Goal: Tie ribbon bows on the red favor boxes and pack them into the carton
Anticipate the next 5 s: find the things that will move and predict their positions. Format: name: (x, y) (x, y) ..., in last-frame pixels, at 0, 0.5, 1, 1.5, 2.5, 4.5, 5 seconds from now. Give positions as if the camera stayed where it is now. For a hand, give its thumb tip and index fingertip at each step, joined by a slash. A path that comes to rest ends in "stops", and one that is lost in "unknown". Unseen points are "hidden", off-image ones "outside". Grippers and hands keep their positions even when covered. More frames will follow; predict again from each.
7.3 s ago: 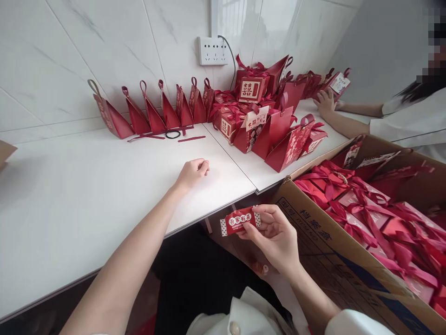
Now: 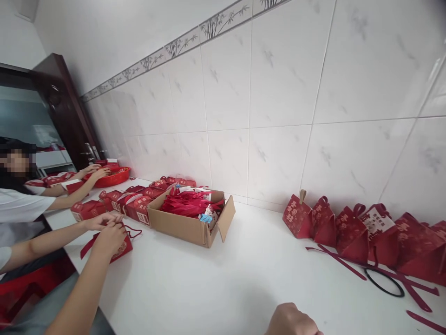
left hand: (317, 332)/outside (311, 328)/outside (301, 305)/(294, 321) outside outside (328, 226)/(317, 208) outside

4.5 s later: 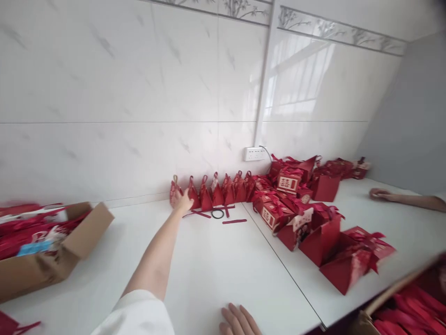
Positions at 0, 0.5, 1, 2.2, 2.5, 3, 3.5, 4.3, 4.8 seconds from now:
red favor box with cartoon wedding couple: (296, 230) (296, 230) (297, 225) (227, 281) (227, 286) (221, 271) (223, 273) stops
left hand: (192, 200)/(187, 190) (234, 210)/(236, 204) (296, 221)/(296, 223) (213, 276)/(215, 269) (222, 264)/(220, 260) (217, 241)/(216, 244) (219, 250)/(218, 251) (219, 253)/(218, 250) (179, 233)/(177, 225)

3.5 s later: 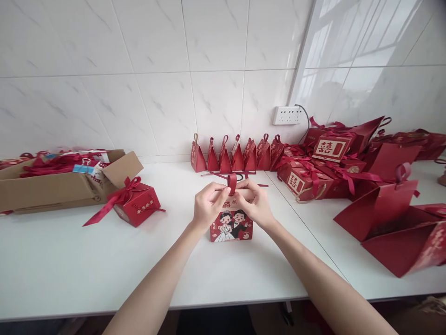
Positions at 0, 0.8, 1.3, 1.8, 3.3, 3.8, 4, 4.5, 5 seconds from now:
red favor box with cartoon wedding couple: (231, 220) (232, 219) (232, 221) (230, 224) (222, 199) (233, 186) (229, 183) (230, 181) (232, 190)
left hand: (228, 190)/(227, 193) (228, 194)/(227, 192) (188, 167)/(187, 161) (82, 164)/(69, 153) (214, 181)/(212, 183) (230, 190)/(220, 170) (235, 198)/(219, 171) (224, 185)/(218, 177) (216, 183)/(225, 185)
right hand: (236, 194)/(236, 193) (236, 194)/(238, 188) (234, 193)/(237, 192) (232, 196)/(233, 196) (234, 195)/(234, 182) (243, 184)/(239, 185) (241, 186)/(234, 186) (255, 174)/(241, 175) (250, 182)/(238, 180)

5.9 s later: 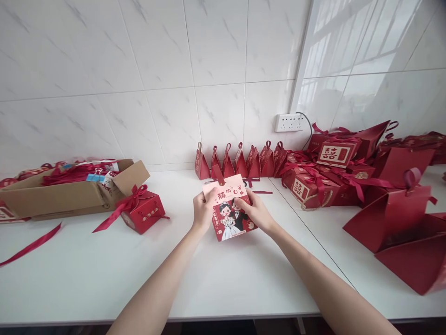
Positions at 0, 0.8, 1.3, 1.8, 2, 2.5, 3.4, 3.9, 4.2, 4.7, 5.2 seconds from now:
red favor box with cartoon wedding couple: (231, 208) (248, 227) (228, 210) (240, 186) (237, 193) (232, 196) outside hidden hidden hidden hidden
left hand: (216, 187)/(218, 192) (222, 190)/(222, 195) (213, 184)/(211, 188) (224, 194)/(223, 181) (237, 206)/(226, 182) (231, 198)/(215, 180) unknown
right hand: (235, 198)/(234, 194) (240, 216)/(232, 221) (234, 202)/(233, 196) (254, 185)/(247, 188) (249, 191)/(242, 194) (244, 192)/(234, 196) unknown

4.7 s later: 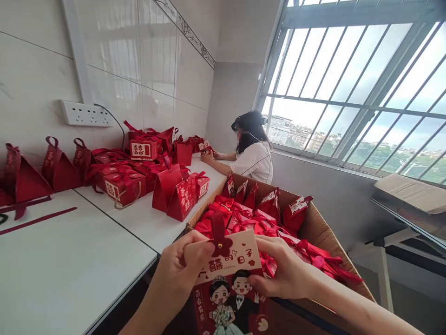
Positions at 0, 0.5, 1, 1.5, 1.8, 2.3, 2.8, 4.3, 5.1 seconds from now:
red favor box with cartoon wedding couple: (229, 287) (246, 212) (249, 180) (238, 184) (236, 185) (235, 187) (233, 189) hidden hidden
left hand: (215, 241)/(210, 248) (221, 221)/(217, 205) (183, 254)/(193, 241) (181, 257)/(188, 259) (182, 257)/(187, 260) (183, 258)/(187, 262) (183, 261)/(186, 264) unknown
right hand: (247, 275)/(237, 257) (260, 223)/(244, 213) (245, 179)/(259, 173) (237, 174)/(248, 171) (234, 173)/(244, 171) unknown

